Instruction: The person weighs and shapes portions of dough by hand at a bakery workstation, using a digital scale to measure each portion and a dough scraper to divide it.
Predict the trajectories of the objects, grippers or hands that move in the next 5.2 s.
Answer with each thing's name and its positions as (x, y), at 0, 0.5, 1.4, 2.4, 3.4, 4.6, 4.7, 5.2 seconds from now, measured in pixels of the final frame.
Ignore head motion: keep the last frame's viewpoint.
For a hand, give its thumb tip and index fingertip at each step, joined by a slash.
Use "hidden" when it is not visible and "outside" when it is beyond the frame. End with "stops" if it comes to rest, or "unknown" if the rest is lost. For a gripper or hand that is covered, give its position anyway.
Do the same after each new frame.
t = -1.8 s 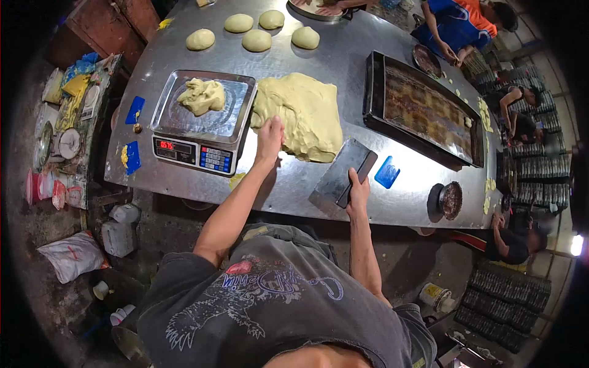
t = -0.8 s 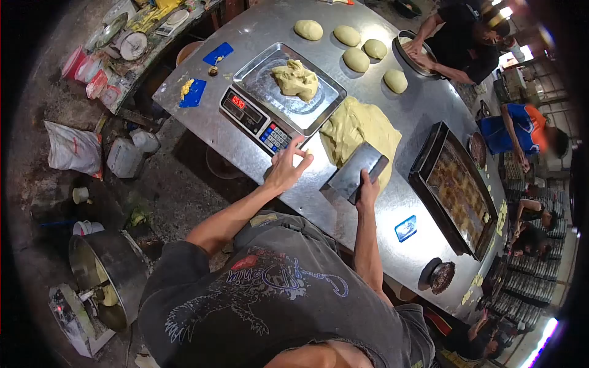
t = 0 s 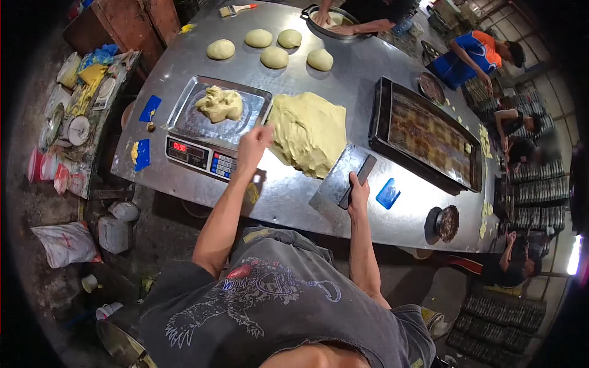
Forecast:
metal dough scraper with dark handle: (344, 181) (346, 166) (321, 150) stops
portion of yellow dough: (219, 104) (219, 104) (223, 103) (225, 104) (306, 185) (284, 175) (293, 170) (290, 175)
left hand: (272, 127)/(266, 134) (309, 153)/(305, 150) (231, 119)/(219, 98) (232, 134)/(229, 130) (349, 183)/(345, 175) (334, 178)/(332, 175) (309, 160)/(325, 169) (347, 191)/(347, 182)
right hand: (352, 173)/(353, 171) (350, 166)/(353, 162) (330, 145)/(339, 140) (228, 95)/(220, 95) (371, 198)/(354, 184) (338, 177)/(320, 174) (354, 176)/(338, 175) (367, 190)/(374, 176)

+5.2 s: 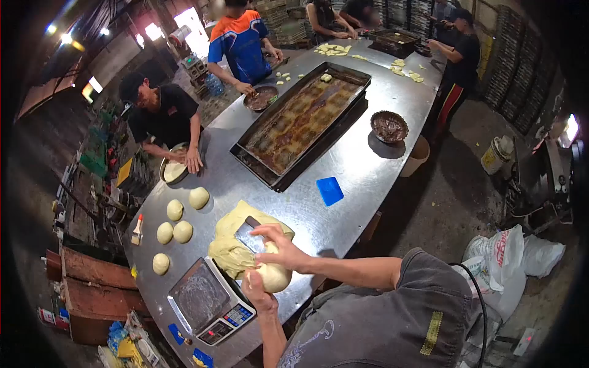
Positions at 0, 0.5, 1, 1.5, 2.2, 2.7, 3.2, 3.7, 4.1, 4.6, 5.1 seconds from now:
metal dough scraper with dark handle: (251, 235) (251, 235) (251, 235) (251, 235) (258, 241) (243, 259) (331, 198) (345, 235) (271, 256) (276, 280) (288, 274)
portion of yellow dough: (271, 272) (306, 291) (316, 272) (166, 193) (144, 240) stops
portion of yellow dough: hidden hidden hidden hidden hidden hidden hidden hidden (293, 274) (281, 302) (192, 300)
left hand: (249, 274)/(255, 262) (279, 272)/(241, 243) (254, 281)/(249, 264) (185, 366)/(183, 357) (193, 358)/(194, 352) (211, 297)/(212, 290) (287, 236)/(279, 215) (280, 235)/(277, 226) (300, 285)/(286, 277) (269, 313)/(249, 306) (198, 293)/(178, 295)
right hand: (259, 256)/(255, 241) (288, 293)/(279, 277) (265, 284)/(248, 274) (117, 266)/(107, 255) (257, 228)/(267, 230) (252, 267)/(251, 257) (329, 194)/(329, 192) (343, 233)/(342, 230) (273, 257)/(266, 249) (282, 286)/(277, 276) (286, 272)/(289, 263)

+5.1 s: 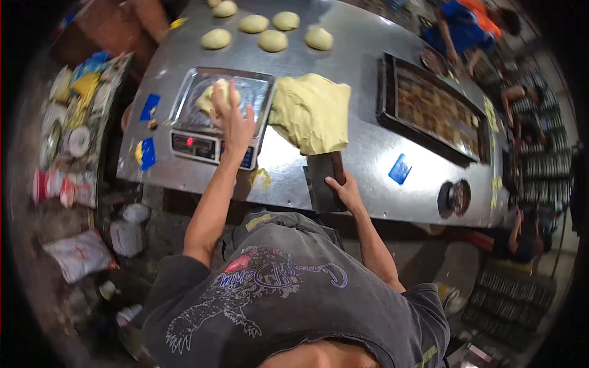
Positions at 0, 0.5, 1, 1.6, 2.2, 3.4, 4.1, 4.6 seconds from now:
metal dough scraper with dark handle: (325, 181) (360, 208) (313, 168) (322, 157) (359, 189) (314, 154) (348, 164) (355, 159)
left hand: (249, 103)/(230, 83) (324, 164)/(329, 149) (304, 181)/(303, 174) (229, 94)/(213, 79) (309, 137)/(309, 132) (265, 165)/(253, 155) (263, 125)/(260, 120) (338, 163)/(339, 161)
right hand: (328, 179)/(334, 174) (369, 204)/(372, 201) (320, 174)/(327, 161) (320, 153)/(326, 146) (364, 185)/(366, 184) (313, 150)/(314, 143) (353, 149)/(354, 145) (359, 153)/(358, 149)

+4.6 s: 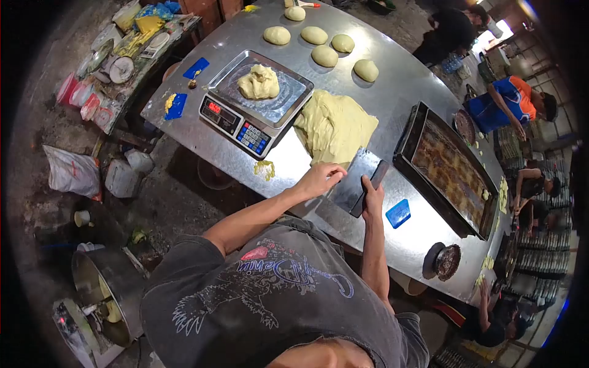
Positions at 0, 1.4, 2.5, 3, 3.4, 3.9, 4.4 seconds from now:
metal dough scraper with dark handle: (359, 184) (347, 156) stops
portion of yellow dough: (259, 83) (259, 80) (316, 171) (368, 207) (386, 209) (317, 210) (357, 194)
left hand: (341, 176)/(343, 175) (254, 116)/(252, 110) (314, 142)/(332, 154) (355, 195)/(353, 182) (283, 186)/(279, 184) (317, 180)/(323, 189) (351, 165)/(354, 170)
right hand: (365, 177)/(366, 173) (255, 95)/(256, 85) (355, 172)/(331, 163) (401, 201)/(390, 198) (383, 210)/(389, 213) (338, 191)/(317, 190) (390, 193)/(378, 191)

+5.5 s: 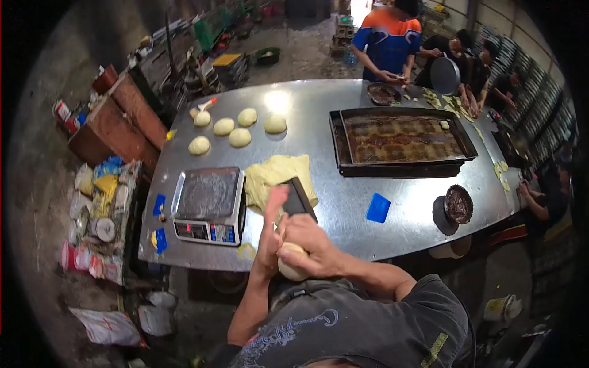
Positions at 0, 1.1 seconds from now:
portion of yellow dough: (293, 261) (227, 87)
left hand: (274, 241)/(278, 190) (158, 236)/(168, 237)
right hand: (282, 257)/(282, 247) (253, 96)/(250, 97)

